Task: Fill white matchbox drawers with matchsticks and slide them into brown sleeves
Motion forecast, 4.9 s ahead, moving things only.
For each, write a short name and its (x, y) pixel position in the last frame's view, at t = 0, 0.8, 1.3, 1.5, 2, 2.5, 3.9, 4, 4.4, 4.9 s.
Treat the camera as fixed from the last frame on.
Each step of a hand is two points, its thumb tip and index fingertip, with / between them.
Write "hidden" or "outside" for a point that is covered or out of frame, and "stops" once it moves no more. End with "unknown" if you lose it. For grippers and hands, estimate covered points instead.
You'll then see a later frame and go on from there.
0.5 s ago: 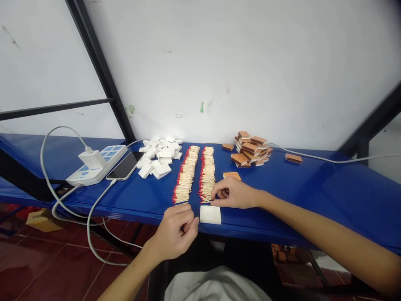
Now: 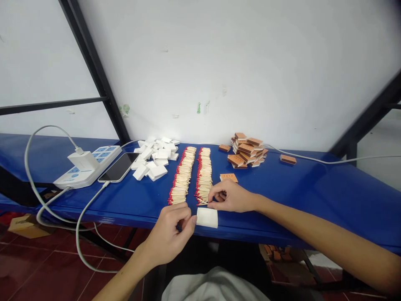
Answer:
white matchbox drawer: (207, 217) (207, 217) (207, 217) (207, 217) (208, 217) (201, 217) (201, 224) stops
left hand: (194, 216)/(179, 232) (192, 210)/(174, 226) (193, 212)/(183, 227) (190, 214)/(190, 220) (197, 219)/(202, 217) (196, 224)/(194, 225) (197, 232)/(198, 223) stops
right hand: (209, 208)/(211, 207) (209, 207)/(210, 207) (209, 208)/(210, 209) (210, 207)/(211, 208) (211, 207)/(212, 209) (210, 205)/(210, 208) (213, 206)/(213, 208) (214, 203)/(214, 205) stops

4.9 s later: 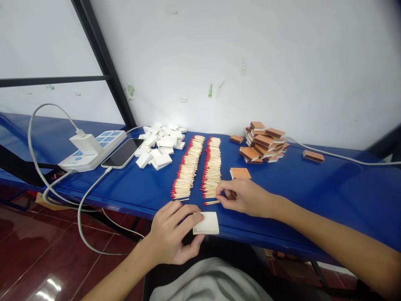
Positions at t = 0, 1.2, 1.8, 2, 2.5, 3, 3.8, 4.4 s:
right hand: (221, 198)/(221, 200) (219, 202)/(217, 206) (215, 203)/(216, 204) (214, 202)/(215, 203) (214, 202)/(215, 203) (215, 202)/(215, 204) (220, 195)/(218, 201) (221, 195)/(223, 204)

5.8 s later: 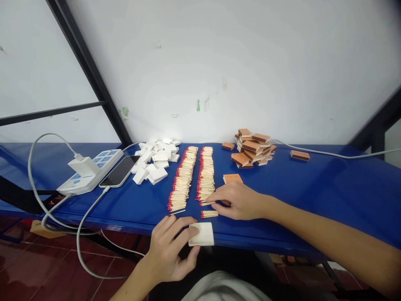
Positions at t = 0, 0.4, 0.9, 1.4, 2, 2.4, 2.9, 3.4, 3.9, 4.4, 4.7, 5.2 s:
right hand: (214, 205)/(208, 209) (215, 205)/(208, 209) (214, 205)/(216, 212) (213, 204)/(214, 210) (214, 201)/(210, 205) (214, 202)/(209, 206) unknown

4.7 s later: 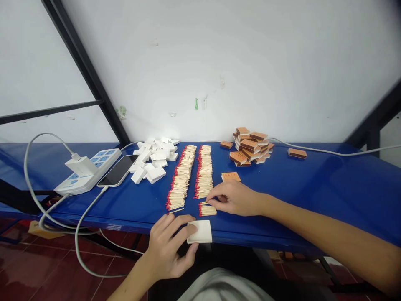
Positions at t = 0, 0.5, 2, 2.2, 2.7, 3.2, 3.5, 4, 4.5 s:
right hand: (210, 203)/(208, 206) (207, 202)/(207, 207) (221, 208)/(208, 206) (221, 209)/(208, 206) (214, 213)/(208, 205) (208, 215)/(207, 207) (208, 215)/(205, 206) (210, 213)/(206, 206) (210, 212)/(207, 210)

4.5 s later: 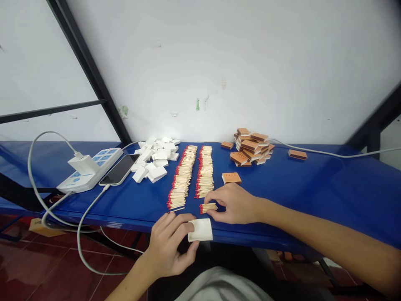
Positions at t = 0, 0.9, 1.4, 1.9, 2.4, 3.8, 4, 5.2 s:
left hand: (193, 237)/(194, 234) (193, 237)/(196, 231) (193, 237)/(197, 230) (193, 237)/(197, 230) (193, 238)/(197, 231) (193, 238)/(197, 231) (193, 238)/(197, 230) (196, 236)/(196, 222)

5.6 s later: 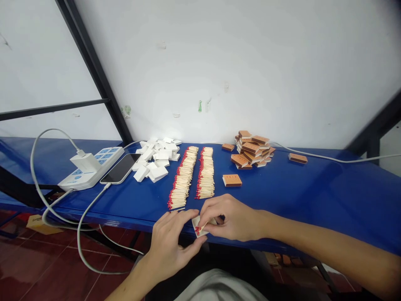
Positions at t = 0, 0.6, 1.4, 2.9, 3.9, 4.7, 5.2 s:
red-tipped matchstick: hidden (209, 205) (209, 205) (210, 207) (208, 203) (201, 223) (199, 224)
left hand: (202, 233)/(198, 217) (201, 233)/(200, 225) (197, 232)/(198, 229) (193, 234)/(199, 226) (190, 232)/(197, 218) (192, 230)/(195, 216) (191, 230)/(194, 219)
right hand: (205, 229)/(198, 233) (207, 230)/(202, 231) (212, 229)/(205, 234) (216, 207)/(217, 206) (216, 204)/(216, 205) (209, 223)/(206, 223) (208, 223)/(204, 225)

